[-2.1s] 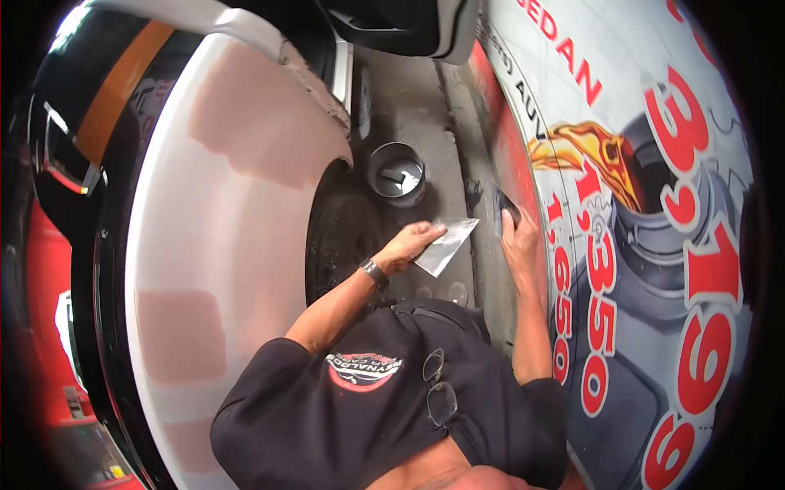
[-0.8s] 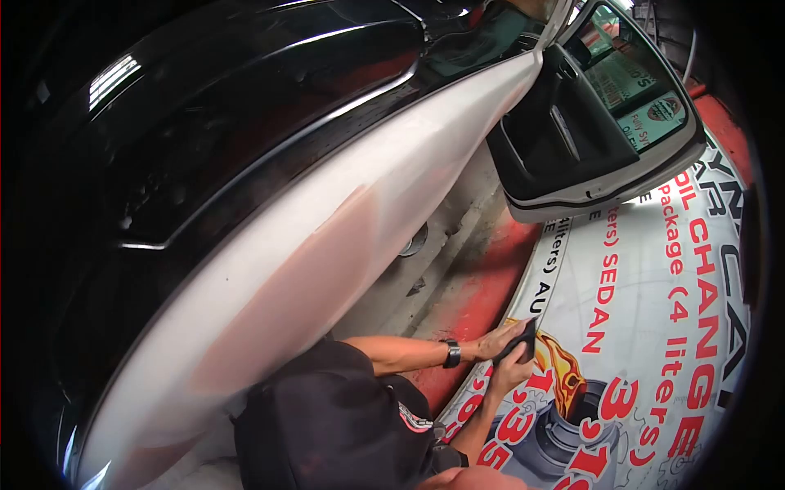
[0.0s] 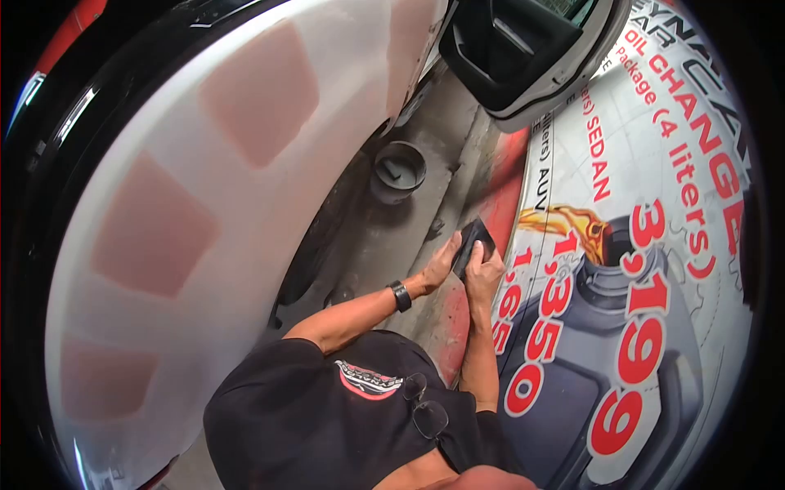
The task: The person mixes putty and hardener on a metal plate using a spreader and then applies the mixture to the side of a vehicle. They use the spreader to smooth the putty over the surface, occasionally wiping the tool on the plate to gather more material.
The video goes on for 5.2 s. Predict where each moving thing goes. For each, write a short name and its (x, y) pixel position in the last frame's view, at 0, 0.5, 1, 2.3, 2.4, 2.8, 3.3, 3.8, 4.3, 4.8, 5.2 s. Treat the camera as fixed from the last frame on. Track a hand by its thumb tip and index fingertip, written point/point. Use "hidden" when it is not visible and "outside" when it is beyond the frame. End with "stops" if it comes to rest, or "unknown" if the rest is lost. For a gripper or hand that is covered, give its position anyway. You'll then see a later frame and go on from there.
rectangular metal mixing plate: (470, 239) (468, 276) (509, 316) (471, 338) (475, 323) (479, 293) (467, 301) (441, 274) (433, 273) (462, 278) (474, 278)
rectangular metal spreader: (475, 250) (471, 289) (542, 302) (491, 297) (495, 302) (466, 305) (459, 339) (456, 297) (488, 299) (451, 307) (458, 313)
left hand: (456, 232)/(476, 239) (459, 272)/(473, 265) (465, 342)/(485, 329) (459, 340)/(474, 334) (465, 327)/(470, 323) (480, 294)/(486, 288) (470, 294)/(456, 292) (432, 286)/(433, 292) (443, 263)/(448, 248) (448, 261)/(476, 280) (463, 271)/(478, 292)
right hand: (478, 247)/(481, 236) (473, 290)/(479, 275) (544, 305)/(537, 311) (503, 308)/(486, 289) (496, 326)/(504, 303) (483, 308)/(482, 304) (476, 321)/(477, 310) (454, 318)/(462, 305) (490, 311)/(497, 297) (454, 322)/(465, 308) (460, 322)/(472, 308)

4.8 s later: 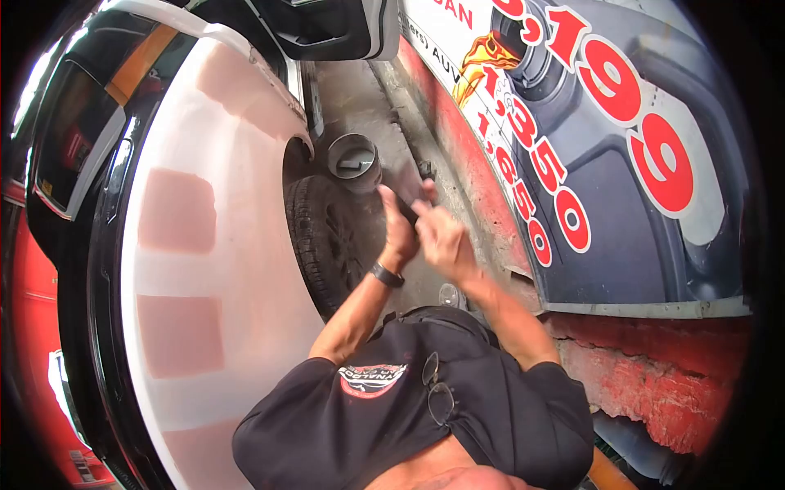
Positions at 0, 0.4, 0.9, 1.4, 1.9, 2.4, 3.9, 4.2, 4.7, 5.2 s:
rectangular metal mixing plate: (406, 186) (412, 177) (466, 227) (517, 287) (551, 464) outside outside outside (563, 487) (556, 476)
rectangular metal spreader: (410, 213) (416, 212) (537, 220) (517, 373) outside outside outside outside (575, 479) (569, 467)
left hand: (377, 185)/(423, 177) (393, 181)/(431, 182) (455, 228)/(460, 215) (513, 285)/(511, 274) (545, 463)/(542, 472) outside outside outside (565, 486)/(564, 485) (560, 473)/(557, 471)
right hand: (425, 221)/(422, 204) (424, 217)/(424, 198) (539, 215)/(534, 221) (547, 367)/(541, 361) outside outside outside outside (577, 482)/(575, 480) (568, 487)/(569, 485)

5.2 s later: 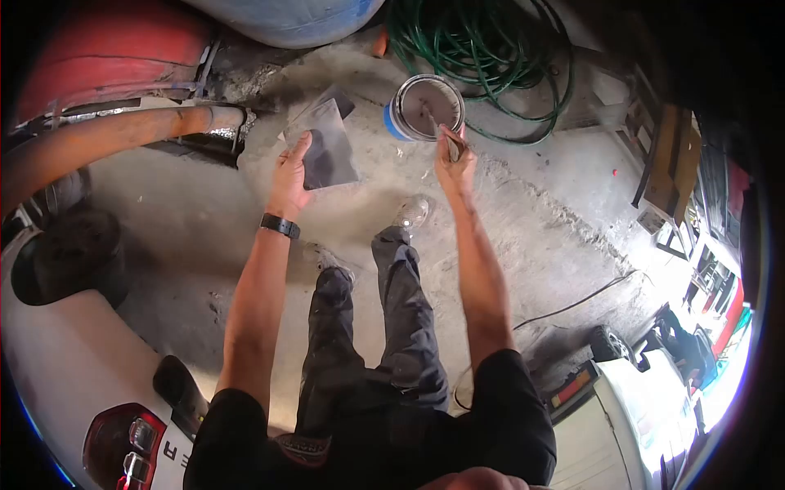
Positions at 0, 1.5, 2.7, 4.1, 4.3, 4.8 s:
rectangular metal mixing plate: (323, 148) (460, 110) (387, 113) (194, 419) (171, 436) outside
rectangular metal spreader: (329, 105) (468, 59) (399, 75) (167, 410) (145, 435) outside
long flat putty stick: (442, 132) (543, 190) (514, 165) (392, 277) (392, 277) hidden
red hardener tube: (455, 153) (455, 153) (455, 153) (448, 427) outside outside
left hand: (305, 136)/(312, 140) (444, 67)/(457, 83) (359, 91)/(384, 92) (140, 398)/(171, 401) (130, 418)/(153, 426) (144, 487)/(154, 482)
right hand: (443, 136)/(443, 130) (595, 262)/(590, 237) (553, 194)/(541, 178) (413, 444)/(443, 393) outside outside

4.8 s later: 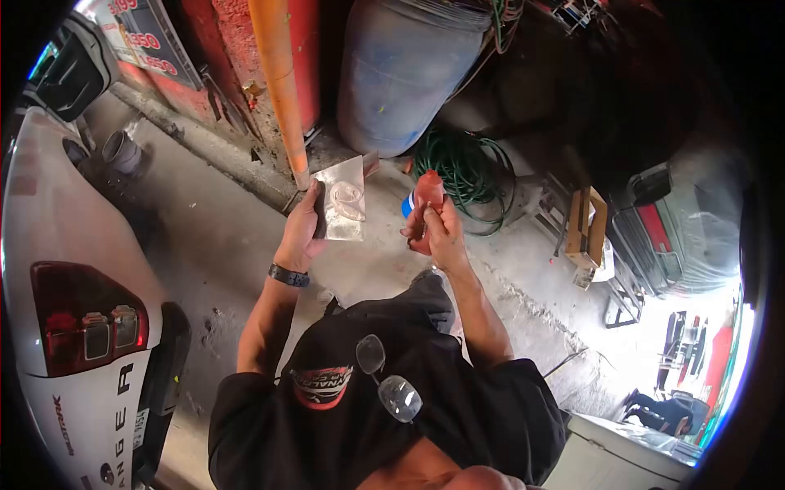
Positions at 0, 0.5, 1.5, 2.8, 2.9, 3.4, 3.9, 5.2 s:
rectangular metal mixing plate: (340, 200) (376, 212) (381, 224) (387, 229) (388, 230) (384, 219) (453, 210) (510, 224)
rectangular metal spreader: (365, 165) (387, 172) (379, 178) (387, 179) (386, 177) (386, 166) (460, 170) (519, 199)
red hardener tube: (424, 211) (432, 230) (426, 225) (430, 235) (432, 236) (474, 235) (496, 226) (529, 234)
left hand: (315, 180)/(337, 177) (352, 183)/(371, 192) (359, 185)/(379, 202) (370, 188)/(387, 212) (371, 191)/(386, 215) (356, 185)/(374, 201) (447, 187)/(436, 211) (510, 206)/(496, 221)
right hand: (426, 208)/(420, 200) (441, 217)/(436, 208) (426, 219)/(419, 217) (430, 220)/(422, 227) (430, 221)/(422, 227) (468, 220)/(462, 230) (496, 227)/(495, 227) (532, 235)/(532, 243)

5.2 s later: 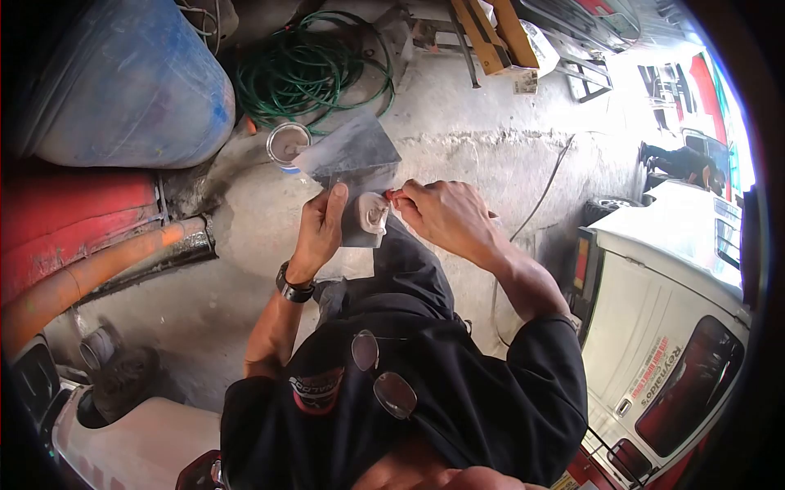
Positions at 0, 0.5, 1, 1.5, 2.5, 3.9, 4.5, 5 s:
rectangular metal mixing plate: (362, 206) (333, 197) (305, 212) (305, 205) (272, 439) (256, 459) (256, 470) (242, 482)
rectangular metal spreader: (350, 149) (335, 146) (299, 174) (298, 159) (222, 443) (273, 489) (239, 472) outside
red hardener tube: (399, 200) (443, 125) (422, 36) hidden hidden hidden hidden hidden
left hand: (339, 185)/(340, 215) (304, 175)/(324, 176) (275, 192)/(287, 194) (276, 189)/(295, 182) (252, 461)/(245, 437) (249, 470)/(238, 456) (252, 479)/(265, 468) outside/(238, 478)
right hand: (404, 201)/(415, 200) (439, 106)/(438, 109) (425, 34)/(426, 29) (369, 7)/(367, 6) (205, 399)/(225, 412) (281, 475)/outside (262, 469)/(247, 476) outside

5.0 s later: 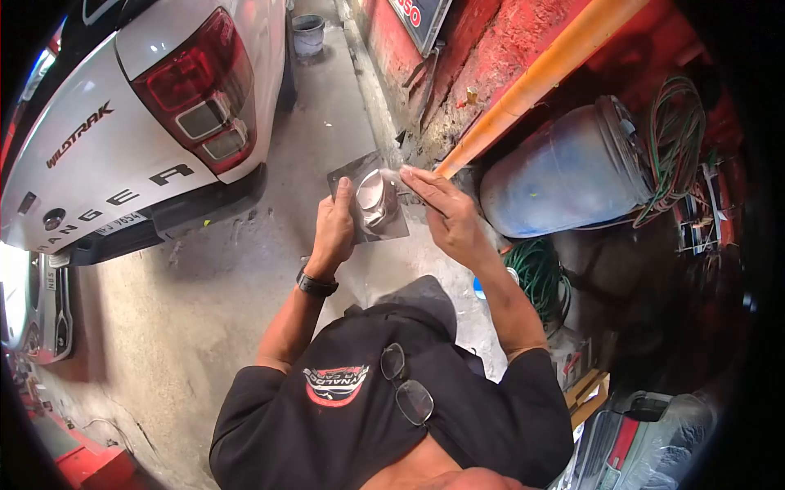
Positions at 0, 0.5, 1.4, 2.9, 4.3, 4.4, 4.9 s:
rectangular metal mixing plate: (368, 200) (379, 113) (355, 12) outside outside outside outside
rectangular metal spreader: (415, 191) (411, 106) (399, 16) outside outside outside outside
left hand: (346, 177)/(373, 197) (369, 95)/(371, 124) (340, 5)/(354, 9) outside outside outside outside
right hand: (422, 210)/(399, 186) (413, 124)/(396, 107) (402, 21)/(389, 10) outside outside outside outside

